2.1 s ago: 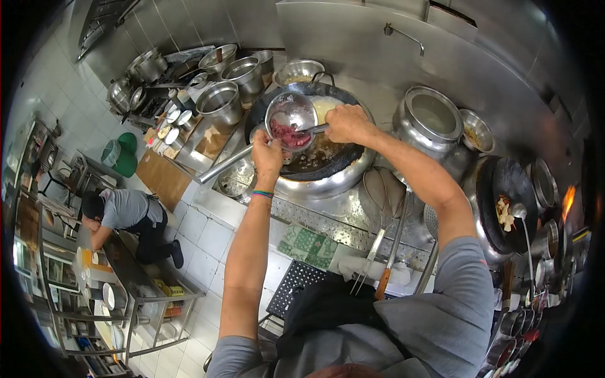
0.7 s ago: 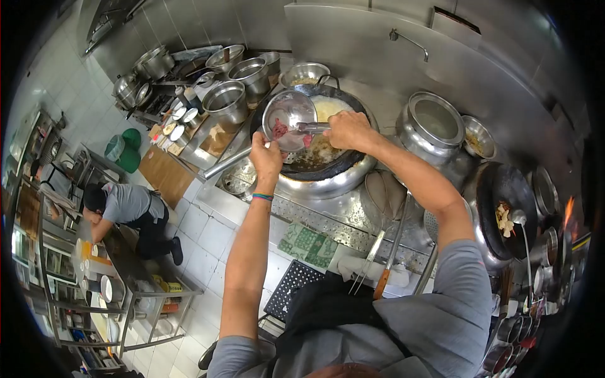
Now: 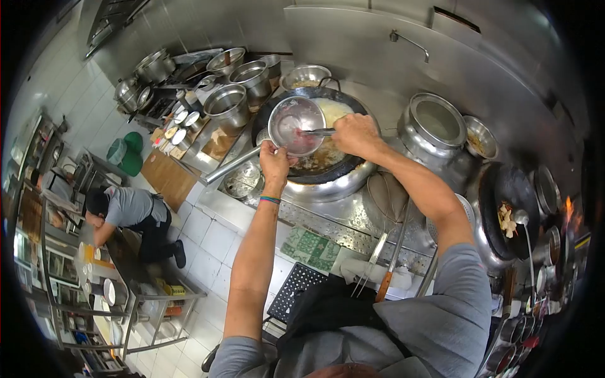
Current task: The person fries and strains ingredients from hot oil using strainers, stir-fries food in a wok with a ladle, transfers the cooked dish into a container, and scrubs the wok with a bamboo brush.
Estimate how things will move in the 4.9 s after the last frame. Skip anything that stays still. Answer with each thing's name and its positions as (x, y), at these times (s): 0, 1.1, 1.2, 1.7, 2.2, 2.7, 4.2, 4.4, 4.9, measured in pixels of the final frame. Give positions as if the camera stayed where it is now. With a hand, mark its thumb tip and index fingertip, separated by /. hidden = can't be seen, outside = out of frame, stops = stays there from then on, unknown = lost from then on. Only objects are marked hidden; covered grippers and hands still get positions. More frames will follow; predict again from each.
small steel mixing bowl with red meat residue: (297, 126) (212, 308) (213, 326) outside outside outside hidden hidden hidden
metal tongs: (320, 132) hidden hidden hidden hidden hidden hidden hidden (356, 117)
left hand: (286, 145)/(279, 145) (218, 331)/(216, 331) (221, 347)/(221, 348) outside outside outside outside outside outside
right hand: (335, 138)/(345, 133) (379, 139)/(380, 135) (343, 167)/(343, 162) (276, 273)/(277, 268) (254, 325)/(256, 319) (246, 354)/(249, 348) (253, 287)/(259, 285) (290, 201)/(292, 206) (372, 121)/(381, 122)

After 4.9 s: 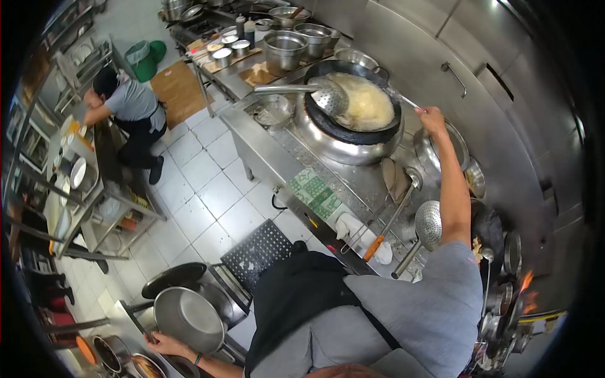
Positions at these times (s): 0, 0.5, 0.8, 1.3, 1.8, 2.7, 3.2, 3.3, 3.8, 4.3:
metal tongs: (406, 100) (379, 115) (394, 93) (396, 86) (400, 88) (391, 94) (384, 95) (376, 105) (376, 100) (390, 96)
left hand: (150, 334)/(144, 331) (168, 292)/(160, 287) (173, 288)/(166, 283) (178, 274)/(170, 269) (194, 270)/(187, 266) (208, 258)/(201, 251) (225, 234)/(220, 228) (226, 233)/(220, 226) (208, 227)/(202, 221) (204, 204)/(201, 199)
right hand: (417, 109)/(421, 113) (387, 115)/(389, 113) (403, 93)/(406, 91) (405, 88)/(409, 86) (411, 91)/(414, 89) (406, 99)/(406, 99) (396, 98)/(395, 98) (385, 106)/(385, 106) (388, 99)/(388, 98) (395, 118)/(403, 113)

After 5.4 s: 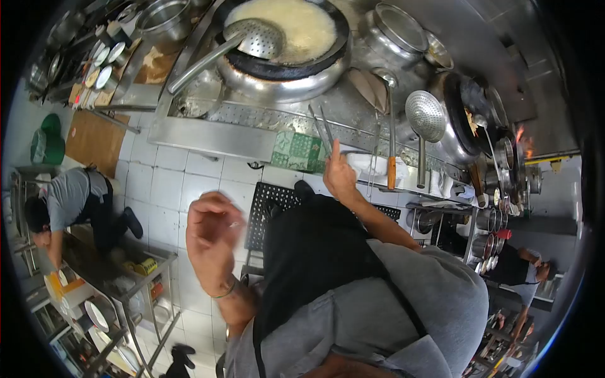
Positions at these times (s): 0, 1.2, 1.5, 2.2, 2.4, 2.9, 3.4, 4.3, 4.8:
metal tongs: (323, 130) (314, 152) stops
fine wire mesh strainer: (369, 91) (402, 14) outside (315, 6) (319, 1) outside (363, 3) outside outside
long steel ladle with wooden handle: (391, 128) (391, 128) (391, 128) (391, 128) (391, 128) (391, 128) (391, 128) (412, 100) (310, 39)
left hand: (241, 227)/(222, 208) (195, 73)/(205, 52) (187, 79)/(197, 57) (193, 82)/(201, 59) (193, 82)/(201, 59) (241, 106)/(235, 81) (390, 100)/(385, 93) (213, 31)/(207, 33) (217, 22)/(215, 26)
right hand: (328, 163)/(340, 141) (422, 114)/(414, 106) (394, 73)/(390, 70) (373, 58)/(366, 56) (375, 57)/(370, 54) (394, 43)/(388, 33) (386, 111)/(378, 105) (412, 136)/(410, 126) (291, 47)/(290, 50)

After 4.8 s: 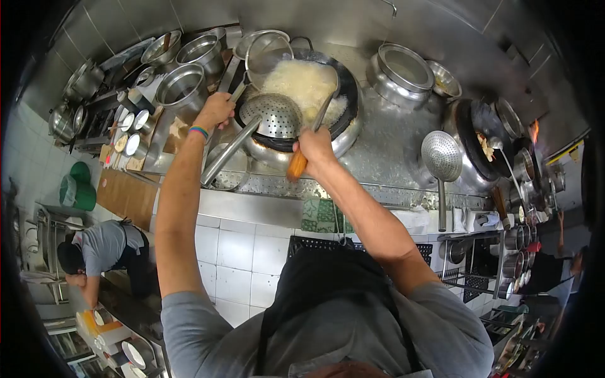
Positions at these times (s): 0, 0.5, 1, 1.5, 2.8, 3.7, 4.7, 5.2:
fine wire mesh strainer: (269, 61) (272, 70) (278, 72) (266, 69) (273, 59) (282, 81) (291, 84) (289, 86)
long steel ladle with wooden handle: (321, 113) (325, 82) (352, 74) (347, 102) (350, 143) (345, 88) (349, 96) (342, 100)
left hand: (233, 105)/(232, 109) (255, 109)/(253, 113) (256, 116)/(263, 116) (249, 116)/(251, 119) (249, 93)/(254, 94) (267, 113)/(269, 116) (271, 126)/(275, 128) (278, 134)/(275, 138)
right hand: (305, 128)/(305, 130) (322, 74)/(325, 77) (368, 105)/(366, 80) (351, 123)/(348, 125) (356, 166)/(350, 163) (348, 107)/(348, 110) (354, 114)/(357, 104) (345, 118)/(348, 113)

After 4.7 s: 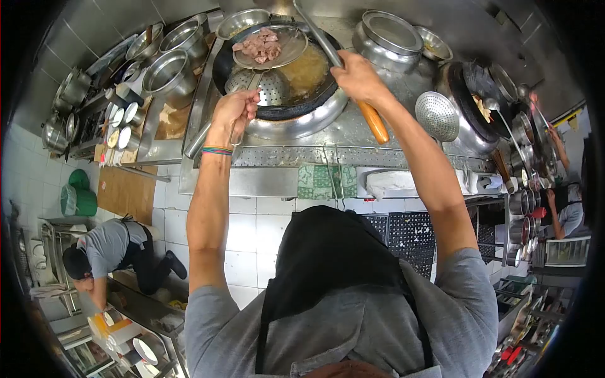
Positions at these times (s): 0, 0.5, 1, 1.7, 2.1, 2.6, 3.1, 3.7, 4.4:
fine wire mesh strainer: (269, 47) (271, 49) (293, 36) outside hidden hidden hidden hidden hidden
long steel ladle with wooden handle: (329, 51) (323, 55) (316, 55) (407, 85) (463, 120) (470, 176) (466, 338) outside outside
left hand: (253, 90)/(258, 92) (262, 97)/(259, 102) (288, 82)/(290, 88) (233, 24)/(235, 23) (355, 46)/(351, 37) (377, 143)/(375, 123) (396, 171)/(396, 149) (395, 147)/(390, 128) (424, 151)/(427, 136)
right hand: (336, 68)/(339, 59) (328, 72)/(331, 68) (322, 56)/(323, 62) (427, 108)/(414, 101) (463, 147)/(458, 138) (462, 186)/(458, 180) (446, 338)/(450, 333) outside outside

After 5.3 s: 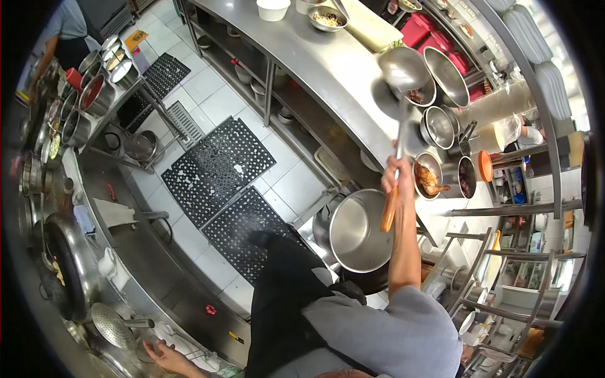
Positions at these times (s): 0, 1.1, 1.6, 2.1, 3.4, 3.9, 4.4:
long steel ladle with wooden handle: (401, 137) (139, 325) (148, 351) stops
shallow steel dish: (428, 176) (428, 176) (428, 176) (428, 176) (428, 176) (427, 197) (370, 353)
roast chicken half: (428, 180) (428, 180) (428, 180) (428, 180) (428, 180) (426, 200) (373, 361)
left hand: (156, 342)/(141, 341) (256, 375)/(250, 377) outside outside (376, 314)/(374, 315) (413, 195)/(418, 188) (360, 343)/(367, 340)
right hand: (396, 160)/(395, 144) (173, 330)/(159, 326) (160, 356)/(149, 355) (188, 363)/(171, 369) outside (370, 327)/(375, 324) (361, 374)/(354, 373)

